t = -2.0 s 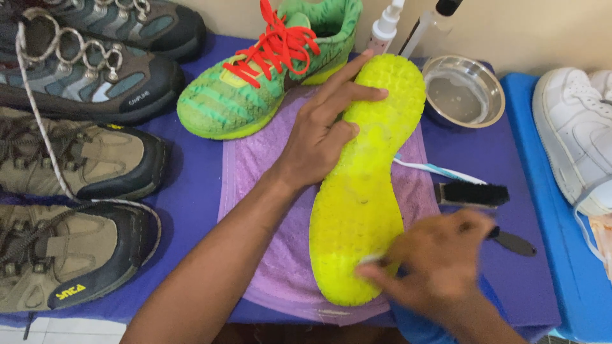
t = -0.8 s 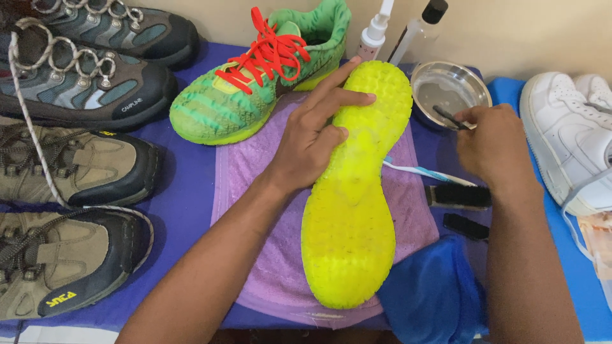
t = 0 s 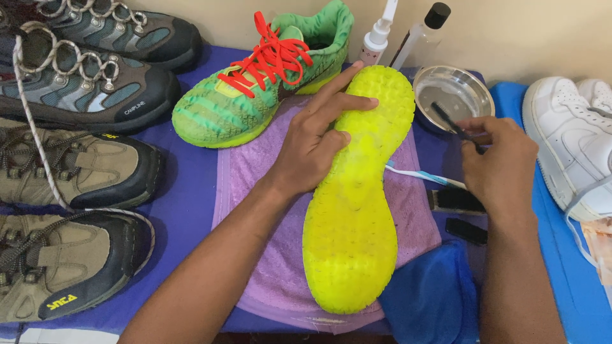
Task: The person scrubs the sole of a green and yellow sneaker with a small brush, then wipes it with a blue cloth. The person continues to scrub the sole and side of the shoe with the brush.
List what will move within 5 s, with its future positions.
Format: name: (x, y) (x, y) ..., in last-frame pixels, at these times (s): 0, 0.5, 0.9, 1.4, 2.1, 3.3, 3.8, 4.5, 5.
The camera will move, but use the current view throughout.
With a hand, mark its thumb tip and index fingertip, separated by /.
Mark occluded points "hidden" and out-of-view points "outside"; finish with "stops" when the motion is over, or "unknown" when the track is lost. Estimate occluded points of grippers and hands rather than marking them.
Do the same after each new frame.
green and yellow sneaker with red laces: (357, 190) (356, 190) (357, 190) (357, 190) (356, 190) (356, 189) (329, 187) (318, 186) (346, 143)
black toothbrush with white bristles: (461, 134) (450, 133) (449, 134) (454, 116) (415, 134) (429, 104) (406, 125) (398, 134) (456, 112)
left hand: (340, 138)/(373, 107) (340, 138)/(372, 102) (341, 137)/(372, 104) (339, 139)/(372, 105) (339, 141)/(372, 103) (337, 142)/(370, 105) (320, 94)/(309, 99) (354, 112)/(313, 55) (333, 93)/(267, 42)
right hand: (471, 148)/(460, 125) (448, 151)/(461, 116) (446, 150)/(464, 117) (447, 133)/(474, 97) (399, 139)/(412, 136) (398, 117)/(427, 102) (377, 142)/(401, 125) (370, 159)/(388, 138) (431, 121)/(457, 105)

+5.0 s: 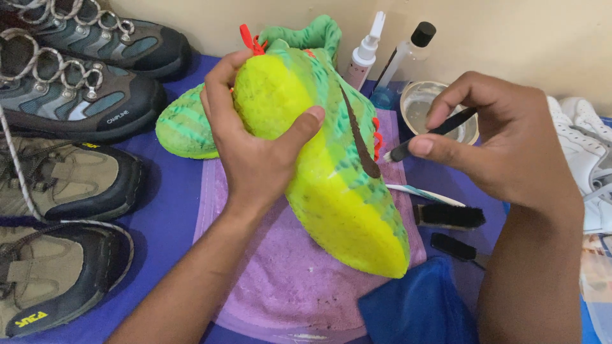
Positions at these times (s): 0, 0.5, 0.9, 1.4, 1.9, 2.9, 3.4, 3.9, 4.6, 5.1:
black toothbrush with white bristles: (435, 132) (372, 184) (379, 169) (384, 195) (370, 189) (371, 192) (393, 203) (402, 232) (419, 248) (419, 249)
left hand: (315, 111)/(248, 60) (317, 120)/(253, 56) (317, 120)/(254, 56) (315, 120)/(253, 57) (305, 117)/(278, 64) (301, 114)/(296, 91) (297, 116)/(296, 94) (302, 113)/(298, 91) stops
right hand: (411, 141)/(436, 125) (328, 206)/(369, 191) (335, 196)/(372, 180) (355, 225)/(383, 210) (329, 208)/(360, 202) (331, 223)/(366, 206) (359, 239)/(386, 228) (360, 264)/(394, 243) (369, 263)/(404, 262) (379, 249)/(410, 256)

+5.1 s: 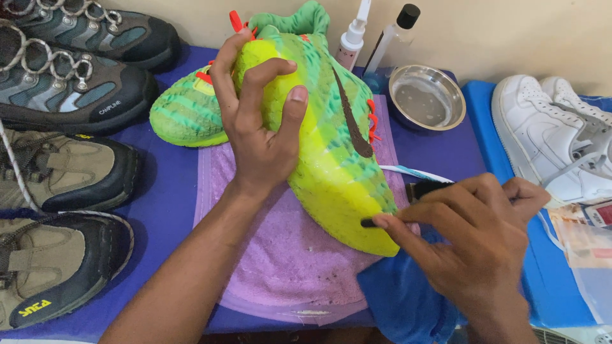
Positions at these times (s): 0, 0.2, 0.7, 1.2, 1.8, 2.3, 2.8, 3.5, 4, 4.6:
black toothbrush with white bristles: (413, 216) (419, 220) (426, 227) (417, 230) (401, 231) (454, 184) hidden hidden hidden hidden
blue cloth: (411, 294) (411, 294) (411, 294) (411, 294) (411, 294) (411, 294) (411, 294) (435, 298) (348, 149) (313, 215)
left hand: (297, 88)/(292, 68) (299, 87)/(296, 68) (307, 86)/(300, 66) (319, 88)/(307, 63) (320, 88)/(308, 63) (304, 90)/(283, 54) (302, 101)/(263, 32) (303, 100)/(270, 40) (306, 96)/(273, 39) (310, 97)/(275, 34)
right hand: (375, 219)/(405, 223) (379, 223)/(412, 221) (386, 228)/(413, 231) (386, 222)/(417, 236) (374, 218)/(395, 236) (463, 170)/(453, 185) (400, 196)/(391, 174) (440, 300)/(425, 289) (397, 177)/(423, 110) (296, 268)/(329, 266)

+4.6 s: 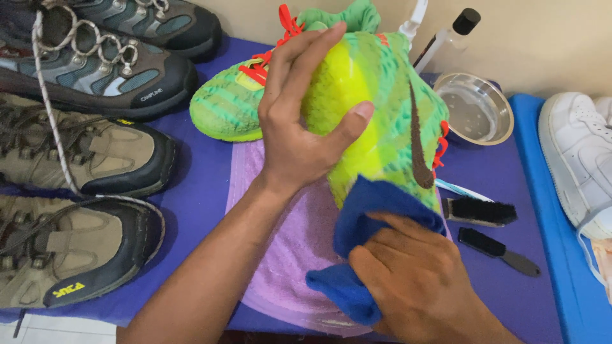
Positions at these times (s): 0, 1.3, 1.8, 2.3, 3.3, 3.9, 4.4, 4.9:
green and yellow sneaker with red laces: (381, 143) (382, 137) (383, 143) (376, 146) (386, 158) (369, 110) (336, 159) (307, 149)
black toothbrush with white bristles: hidden hidden hidden hidden (455, 232) (526, 224) (490, 227) (494, 178)
blue cloth: (378, 234) (412, 247) (400, 290) (497, 325) (491, 300) stops
left hand: (364, 101)/(337, 33) (372, 107)/(349, 41) (372, 106)/(347, 43) (356, 106)/(331, 49) (331, 121)/(334, 48) (330, 85)/(274, 52) (318, 210)/(230, 167) (292, 214)/(216, 164)
right hand: (332, 278)/(364, 279) (361, 277)/(387, 282) (381, 312)/(378, 308) (500, 336)/(517, 299) (451, 238)/(449, 231) (492, 246)/(474, 252) (442, 239)/(451, 207) (450, 208)/(484, 218)

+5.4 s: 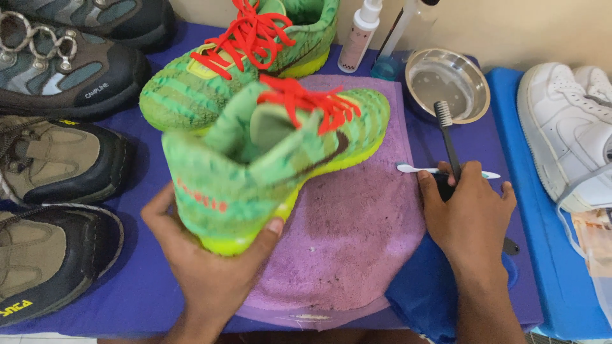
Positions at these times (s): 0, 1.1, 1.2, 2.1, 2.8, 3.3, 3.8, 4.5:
green and yellow sneaker with red laces: (277, 153) (314, 181) (314, 181) (314, 181) (308, 177) (295, 159) (260, 148) (297, 99)
black toothbrush with white bristles: (450, 148) (421, 171) (423, 172) (410, 166) (415, 164) (468, 183) (472, 186) (463, 187)
left hand: (274, 225)/(185, 187) (218, 243)/(246, 213) (208, 214)/(232, 174) (218, 260)/(225, 205) (293, 272)/(209, 159) (221, 225)/(208, 160) (145, 158)/(175, 113) (227, 24)/(226, 5)
right hand: (423, 174)/(451, 183) (379, 195)/(387, 211) (373, 198)/(391, 212) (403, 192)/(364, 192) (407, 192)/(371, 191) (428, 199)/(417, 197) (430, 200)/(424, 168) (461, 208)/(421, 222)

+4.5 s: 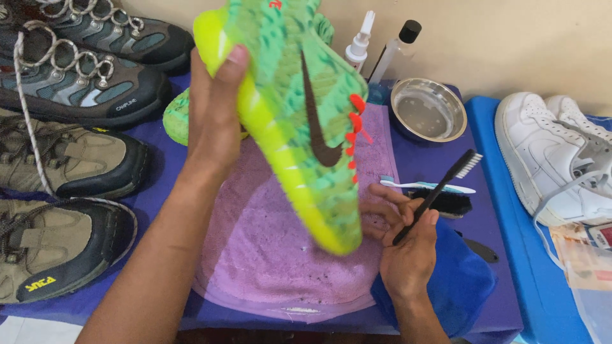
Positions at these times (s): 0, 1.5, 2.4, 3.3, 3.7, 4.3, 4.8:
green and yellow sneaker with red laces: (292, 115) (299, 123) (288, 117) (256, 148) (250, 149) (323, 194) (314, 197)
black toothbrush with white bristles: (435, 193) (436, 149) (422, 146) (409, 165) (419, 164) (423, 184) (380, 194)
left hand: (237, 54)/(237, 40) (254, 119)/(233, 98) (243, 123)/(220, 104) (202, 190)/(187, 162) (194, 179)/(165, 156) (371, 102)/(291, 51) (312, 109)/(295, 64)
right hand: (434, 212)/(401, 225) (443, 148)/(434, 140) (410, 158)/(403, 155) (402, 180)/(397, 173) (414, 184)/(405, 175) (417, 201)/(416, 198) (390, 199)/(378, 199)

